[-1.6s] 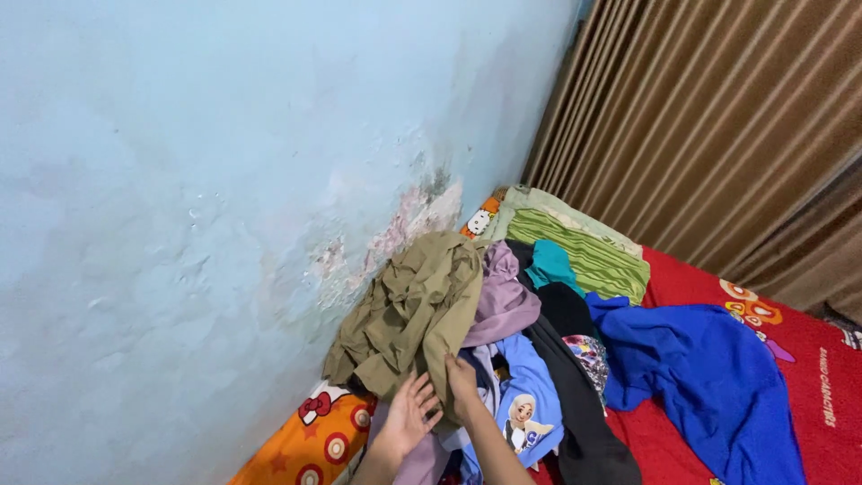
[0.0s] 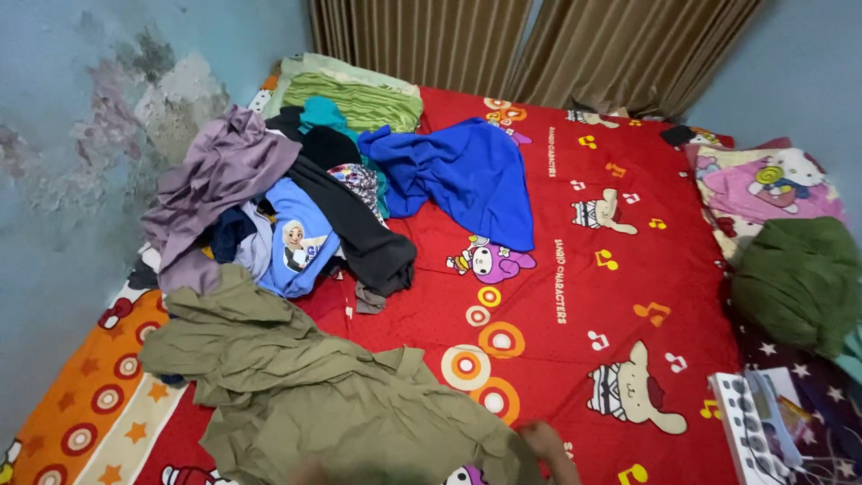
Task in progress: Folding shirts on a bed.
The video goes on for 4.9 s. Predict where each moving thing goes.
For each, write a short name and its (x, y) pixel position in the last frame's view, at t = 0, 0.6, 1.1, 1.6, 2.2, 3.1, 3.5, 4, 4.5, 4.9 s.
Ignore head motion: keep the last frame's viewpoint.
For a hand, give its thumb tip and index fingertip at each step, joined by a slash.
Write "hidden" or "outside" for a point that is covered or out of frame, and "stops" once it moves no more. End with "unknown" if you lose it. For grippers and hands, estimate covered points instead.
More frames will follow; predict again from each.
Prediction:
khaki long-sleeved shirt: (343, 401) (317, 400) (411, 376) (586, 263) (621, 317) (543, 423) (521, 414) (507, 415) (511, 414) (509, 423)
right hand: (518, 429)/(524, 434) (434, 411)/(443, 397) (507, 336)/(504, 338) (710, 199)/(711, 187) (773, 212)/(756, 224) (647, 311)/(614, 312) (606, 334)/(608, 333) (606, 358)/(616, 346) (591, 348)/(588, 355) (595, 345)/(587, 352)

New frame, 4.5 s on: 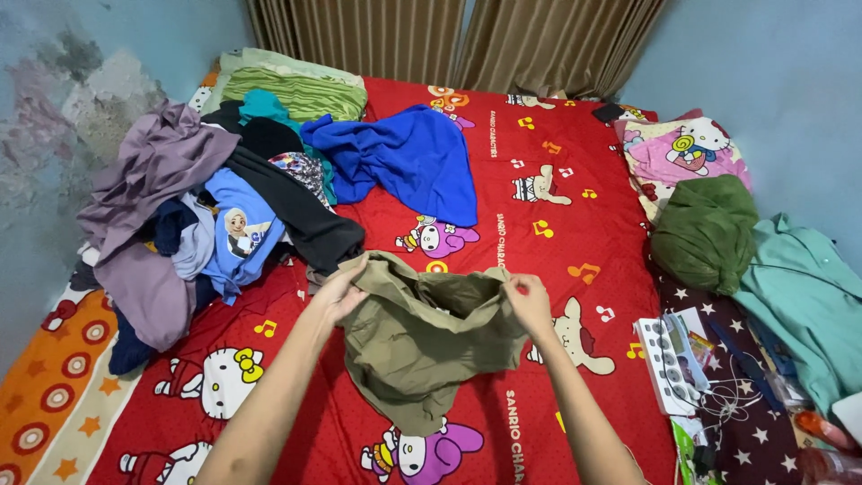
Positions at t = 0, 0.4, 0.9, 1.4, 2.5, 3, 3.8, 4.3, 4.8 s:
khaki long-sleeved shirt: (428, 337) (427, 344) (435, 298) (424, 226) (433, 183) (440, 171) (450, 168) (444, 142) (438, 157)
left hand: (367, 259)/(367, 259) (388, 312)/(366, 271) (369, 191)/(370, 204) (303, 89)/(295, 83) (288, 2)/(295, 8) (288, 15)/(296, 1) (305, 1)/(305, 6) outside outside
right hand: (505, 285)/(505, 292) (502, 277)/(497, 285) (552, 258)/(557, 228) (560, 180)/(574, 164) (625, 90)/(614, 85) (646, 76)/(629, 75) (658, 57)/(643, 56) (662, 23)/(645, 24) (680, 17)/(674, 17)

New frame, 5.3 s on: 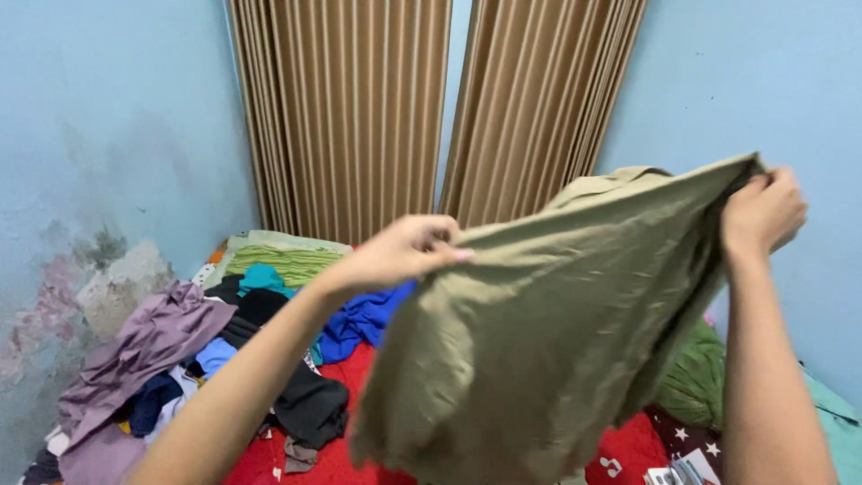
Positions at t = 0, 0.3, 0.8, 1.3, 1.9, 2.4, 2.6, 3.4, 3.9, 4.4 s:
khaki long-sleeved shirt: (539, 337) (581, 356) outside outside outside outside outside outside outside outside
left hand: (465, 255)/(453, 261) (466, 373)/(445, 366) outside outside outside outside outside outside outside outside
right hand: (765, 179)/(756, 181) (665, 156)/(665, 149) (395, 363)/(392, 353) outside/(424, 468) outside outside outside outside outside outside

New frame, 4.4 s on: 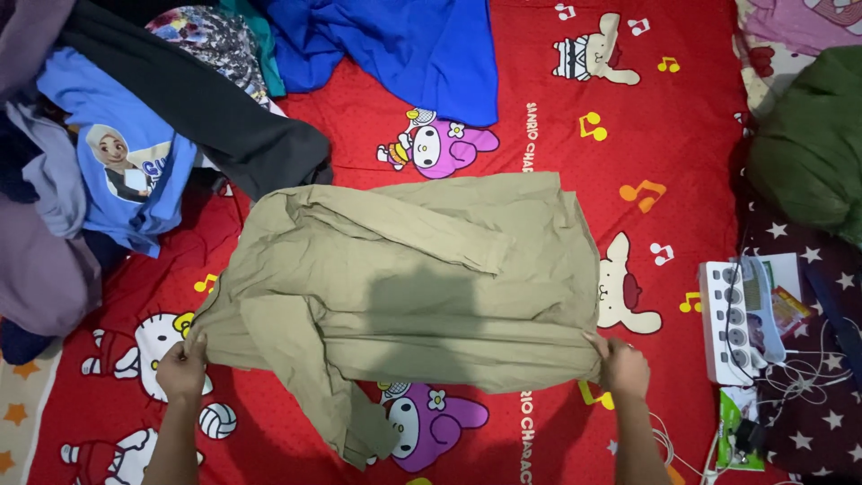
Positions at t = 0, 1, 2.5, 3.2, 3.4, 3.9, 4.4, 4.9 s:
khaki long-sleeved shirt: (404, 290) (413, 276) (416, 282) (402, 286) (402, 296) (404, 305) (387, 303) (395, 300)
left hand: (202, 333)/(201, 356) (396, 370)/(441, 342) (377, 373)/(395, 335) (331, 351)/(303, 326) (322, 357)/(312, 330) (261, 344)/(258, 349) (254, 323)/(269, 339) (248, 305)/(262, 317)
right hand: (589, 337)/(609, 356) (582, 365)/(572, 362) (616, 382)/(622, 387) (566, 352)/(583, 338) (565, 346)/(584, 334) (341, 416)/(353, 391) (404, 382)/(374, 352) (472, 347)/(478, 324)

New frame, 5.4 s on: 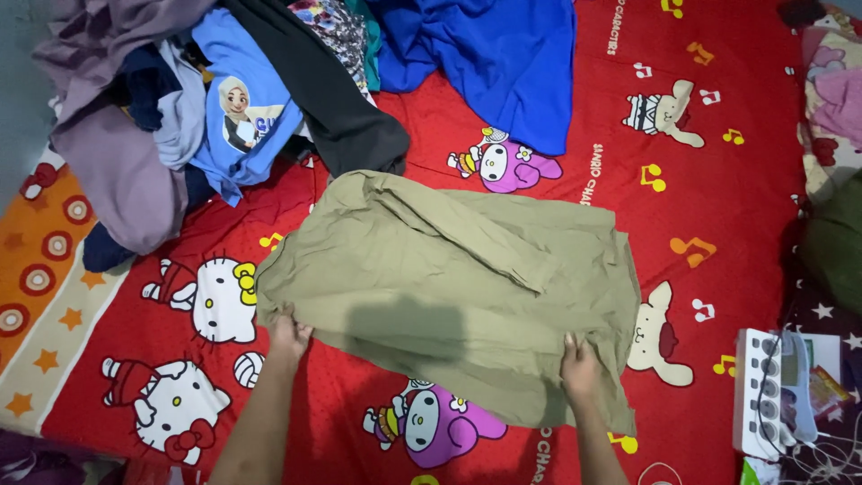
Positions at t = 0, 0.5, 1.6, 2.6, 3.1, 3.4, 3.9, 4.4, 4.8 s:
khaki long-sleeved shirt: (451, 296) (454, 296) (451, 288) (456, 272) (451, 276) (458, 272) (455, 283) (451, 290) (454, 293)
left hand: (287, 301)/(292, 298) (263, 312)/(268, 306) (360, 304)/(362, 293) (377, 286)/(369, 263) (360, 350)/(392, 320) (365, 325)/(375, 310) (349, 352)/(368, 327) (343, 349)/(353, 329) (339, 352)/(346, 331)
right hand: (569, 338)/(570, 347) (568, 348)/(574, 352) (535, 325)/(545, 308) (652, 278)/(636, 281) (605, 359)/(610, 363) (627, 354)/(633, 360) (645, 375)/(652, 387) (606, 408)/(608, 416) (655, 425)/(646, 426)

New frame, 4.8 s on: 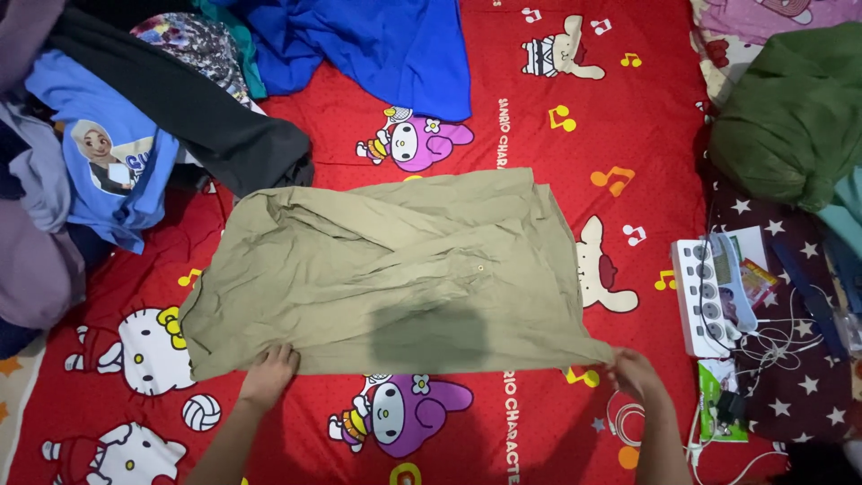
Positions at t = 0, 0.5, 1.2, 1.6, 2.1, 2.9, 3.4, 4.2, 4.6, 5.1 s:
khaki long-sleeved shirt: (393, 280) (395, 280) (393, 272) (393, 274) (394, 278) (398, 278) (396, 274) (392, 264) (388, 263) (398, 274)
left hand: (290, 369)/(293, 346) (307, 334)/(309, 310) (330, 273)/(326, 272) (325, 282)/(322, 272) (308, 349)/(307, 310) (183, 357)/(189, 350) (216, 289)/(206, 266) (280, 188)/(278, 181) (277, 180)/(263, 187) (266, 222)/(258, 216)
right hand: (613, 356)/(606, 359) (547, 306)/(559, 294) (528, 235)/(519, 215) (501, 216)/(501, 202) (473, 261)/(486, 266) (511, 324)/(527, 321) (526, 258)/(533, 250) (450, 180)/(451, 185) (438, 111)/(440, 78) (527, 202)/(524, 191)

